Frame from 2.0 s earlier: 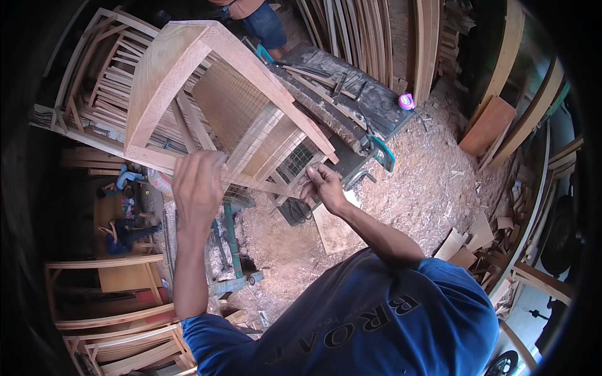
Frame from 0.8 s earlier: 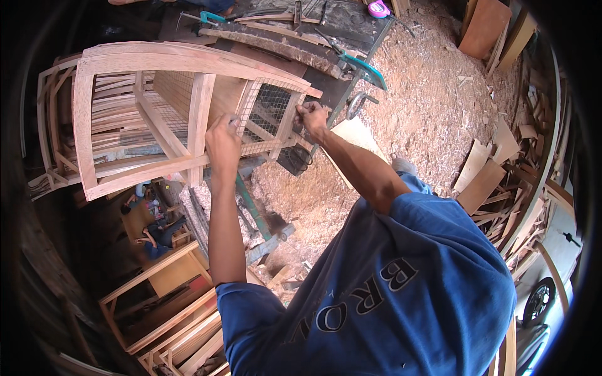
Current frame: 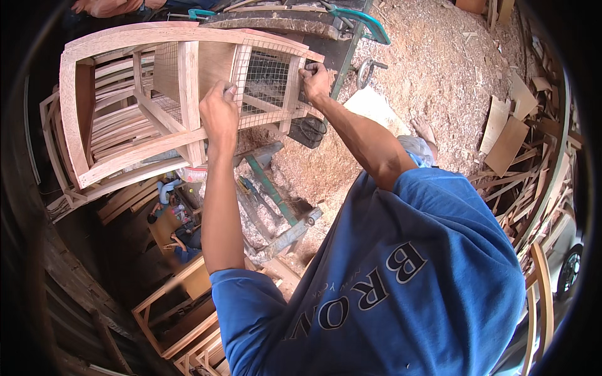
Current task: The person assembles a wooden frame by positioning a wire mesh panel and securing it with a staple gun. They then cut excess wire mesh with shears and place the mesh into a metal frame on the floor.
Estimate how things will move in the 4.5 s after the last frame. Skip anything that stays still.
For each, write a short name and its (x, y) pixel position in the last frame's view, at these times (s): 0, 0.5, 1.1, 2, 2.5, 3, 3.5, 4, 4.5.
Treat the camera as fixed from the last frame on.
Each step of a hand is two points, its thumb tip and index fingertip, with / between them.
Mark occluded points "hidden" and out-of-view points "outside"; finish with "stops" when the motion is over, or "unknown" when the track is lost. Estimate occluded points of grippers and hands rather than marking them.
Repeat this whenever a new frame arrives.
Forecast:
wire mesh panel: (267, 86) (265, 80) (268, 82) (270, 87) (335, 134) (316, 211) (321, 230) stops
left hand: (231, 88)/(229, 88) (230, 86)/(228, 85) (230, 87)/(230, 87) (233, 90)/(232, 88) (297, 154)/(291, 154) (307, 234)/(304, 224) (302, 247)/(315, 239) (310, 243)/(324, 239) (309, 245)/(322, 239)
right hand: (300, 71)/(307, 70) (299, 67)/(306, 64) (302, 73)/(308, 78) (301, 79)/(303, 79) (352, 60)/(347, 68) (303, 180)/(308, 175) (300, 194)/(311, 201) (309, 187)/(321, 196) (305, 199)/(315, 199)

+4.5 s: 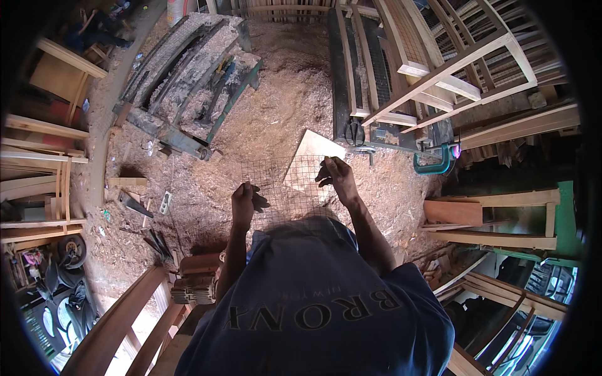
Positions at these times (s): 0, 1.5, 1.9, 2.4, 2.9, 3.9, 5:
wire mesh panel: (287, 188) (267, 207) (268, 205) (269, 205) (275, 206) (290, 163) (300, 189)
left hand: (247, 181)/(257, 190) (300, 156)/(290, 163) (302, 155)/(291, 161) (303, 156)/(292, 163) (297, 156)/(289, 163) (247, 133)/(252, 139) (262, 152)/(264, 159)
right hand: (328, 159)/(322, 166) (308, 179)/(304, 164) (307, 174)/(307, 163) (309, 176)/(309, 168) (320, 159)/(308, 165) (336, 152)/(326, 153) (331, 150)/(329, 144)

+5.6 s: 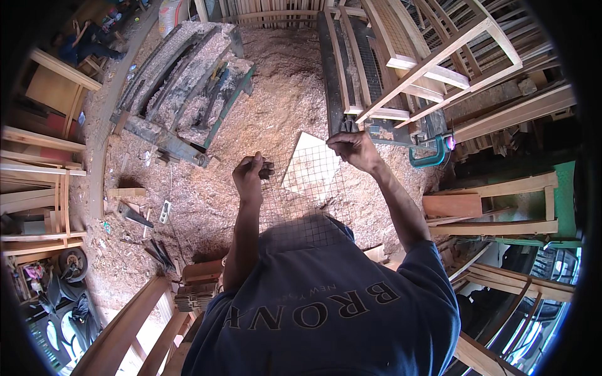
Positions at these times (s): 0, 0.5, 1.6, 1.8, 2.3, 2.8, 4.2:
wire mesh panel: (301, 193) (289, 170) (296, 178) (298, 180) (306, 189) stops
left hand: (258, 153)/(263, 160) (233, 142)/(239, 144) (252, 163)/(251, 171) (256, 170)/(255, 174) (261, 192)/(261, 195) (263, 204)/(265, 214) (263, 175)/(263, 180)
right hand: (332, 147)/(326, 143) (328, 140)/(338, 126) (347, 140)/(337, 153) (353, 143)/(342, 157) (354, 157)/(349, 171) (354, 159)/(349, 171) (350, 151)/(347, 161)

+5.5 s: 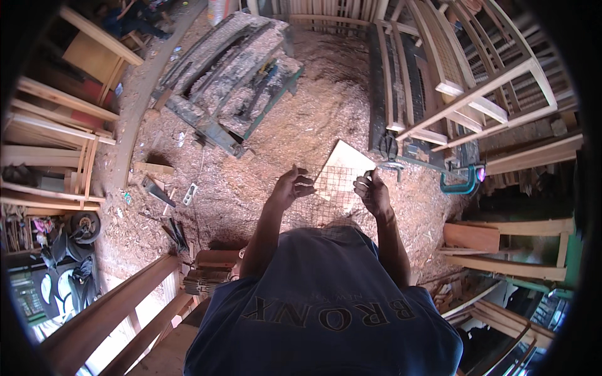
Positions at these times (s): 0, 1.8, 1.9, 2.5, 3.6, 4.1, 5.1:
wire mesh panel: (337, 196) (237, 45) (236, 45) (184, 69) (204, 58) (211, 67) (137, 64)
left hand: (293, 164)/(305, 171) (211, 46)/(210, 49) (211, 47)/(210, 50) (155, 82)/(159, 91) (174, 68)/(176, 65) (223, 66)/(226, 71) (165, 60)/(155, 67)
right hand: (378, 169)/(365, 174) (251, 29)/(254, 32) (252, 30)/(252, 32) (193, 49)/(196, 54) (247, 32)/(248, 37) (308, 14)/(309, 19) (303, 16)/(305, 21)

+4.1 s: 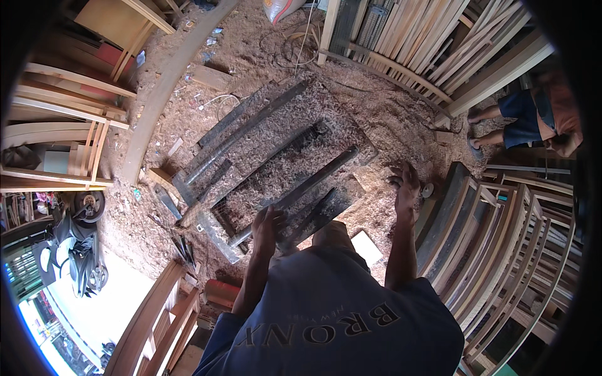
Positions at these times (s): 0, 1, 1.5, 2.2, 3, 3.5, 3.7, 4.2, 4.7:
wire mesh panel: (259, 197) (157, 229) (188, 337) (193, 327) (239, 230) (326, 241) (367, 252) (438, 260) (469, 310)
left hand: (275, 211)/(276, 209) (201, 243)/(184, 231) (202, 313)/(196, 303) (212, 323)/(208, 313) (225, 264)/(199, 243) (287, 267)/(289, 243) (306, 281)/(305, 256) (375, 293)/(384, 268) (412, 344)/(428, 310)
right hand: (407, 165)/(403, 162) (399, 151)/(397, 146) (308, 156)/(308, 154) (330, 231)/(332, 229) (336, 265)/(335, 265) (354, 310)/(359, 308) (377, 307)/(386, 306) (384, 298)/(392, 295) (374, 296)/(378, 295)

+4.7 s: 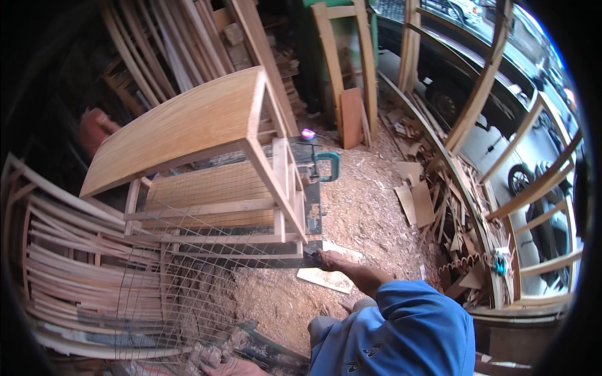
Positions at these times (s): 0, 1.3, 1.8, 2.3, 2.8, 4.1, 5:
wire mesh panel: (188, 273) (491, 205) (486, 158) (478, 147) (476, 122) (471, 134) (470, 136)
metal shears: (314, 256) (522, 286) (524, 210) (528, 183) (502, 176) stops
left hand: (204, 369)/(184, 362) (476, 217)/(474, 204) (478, 175)/(476, 166) (476, 162)/(475, 156) (480, 145)/(477, 136) (478, 155)/(475, 146) (476, 158)/(472, 149)
right hand: (322, 265)/(322, 258) (503, 291)/(496, 288) (499, 217)/(500, 222) (512, 191)/(513, 196) (485, 196)/(479, 205) (481, 190)/(479, 202) (480, 194)/(476, 205)

